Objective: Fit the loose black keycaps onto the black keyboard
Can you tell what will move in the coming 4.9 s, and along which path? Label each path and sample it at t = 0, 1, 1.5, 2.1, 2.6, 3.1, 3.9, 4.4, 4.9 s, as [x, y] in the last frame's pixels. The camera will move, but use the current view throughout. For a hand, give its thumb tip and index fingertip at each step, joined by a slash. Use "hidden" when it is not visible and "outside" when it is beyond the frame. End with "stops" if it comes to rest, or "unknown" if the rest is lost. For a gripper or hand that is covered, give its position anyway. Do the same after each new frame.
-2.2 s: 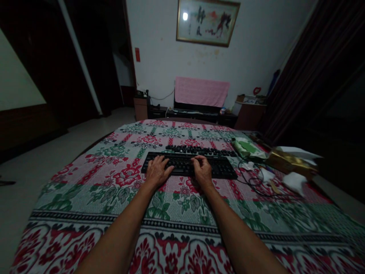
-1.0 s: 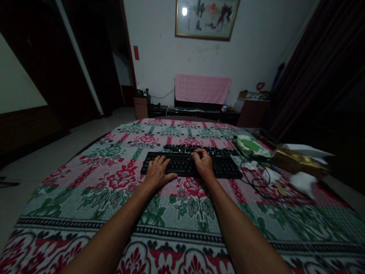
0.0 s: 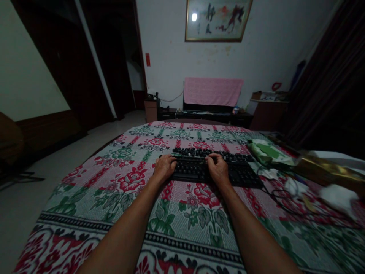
thin metal keycap puller: [210, 158] [184, 152] [191, 152] [177, 151] [182, 135] [182, 149] [192, 152] stops
black keycap: hidden hidden hidden hidden [181, 144] [179, 157] [180, 152] hidden hidden
left hand: [175, 162]/[176, 159] [181, 170]/[178, 162] [182, 171]/[178, 161] [182, 171]/[179, 161] [182, 171]/[178, 161] [178, 163]/[181, 160] [181, 153]/[180, 150] unknown
right hand: [208, 157]/[209, 156] [181, 155]/[180, 155] [188, 152]/[187, 152] [178, 155]/[175, 154] [180, 139]/[180, 138] [181, 149]/[181, 150] [190, 150]/[189, 150] [188, 152]/[187, 152] [188, 152]/[187, 153]

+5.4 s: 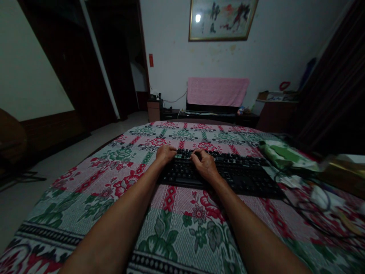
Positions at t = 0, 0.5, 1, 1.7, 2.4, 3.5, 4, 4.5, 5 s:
thin metal keycap puller: [196, 153] [188, 153] [183, 151] [184, 149] [186, 150] [196, 154] stops
black keycap: hidden hidden hidden [178, 159] [182, 157] [176, 159] [180, 151] stops
left hand: [175, 152]/[177, 151] [172, 158]/[174, 156] [173, 159]/[174, 156] [175, 162]/[176, 161] [181, 162]/[186, 159] [173, 163]/[178, 160] [177, 154]/[181, 152] [175, 154]/[177, 154] [180, 151]/[175, 155]
right hand: [193, 154]/[192, 155] [186, 156]/[185, 157] [181, 158]/[179, 157] [182, 152]/[182, 152] [184, 150]/[183, 151] [195, 153]/[193, 155] stops

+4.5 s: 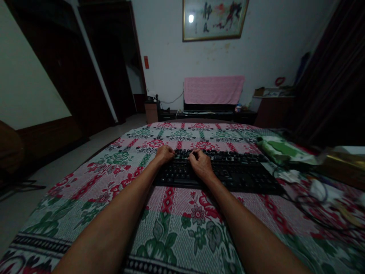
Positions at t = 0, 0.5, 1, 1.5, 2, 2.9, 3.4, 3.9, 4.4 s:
thin metal keycap puller: [194, 153] [194, 153] [194, 153] [194, 153] [191, 152] [173, 152] [177, 152] [171, 154] [178, 151]
left hand: [173, 155]/[175, 154] [177, 152]/[172, 156] [175, 155]/[171, 155] [175, 152]/[173, 154] [161, 162]/[165, 160] stops
right hand: [191, 154]/[190, 153] [192, 154]/[190, 153] [191, 154]/[190, 153] [191, 154]/[190, 154] [188, 153]/[186, 154] [171, 160]/[169, 158] [175, 157]/[173, 156] [170, 160]/[167, 158] [175, 156]/[174, 156]

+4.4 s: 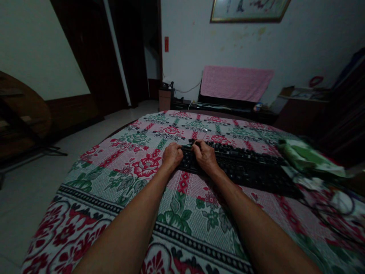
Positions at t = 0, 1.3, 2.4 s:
thin metal keycap puller: [198, 140] [200, 143] [211, 144]
black keycap: [188, 151] [193, 150] [187, 142]
left hand: [179, 150]/[182, 148] [192, 153]/[197, 150] [185, 145]/[188, 143]
right hand: [194, 145]/[192, 145] [201, 142]/[200, 143] [208, 143]/[207, 144]

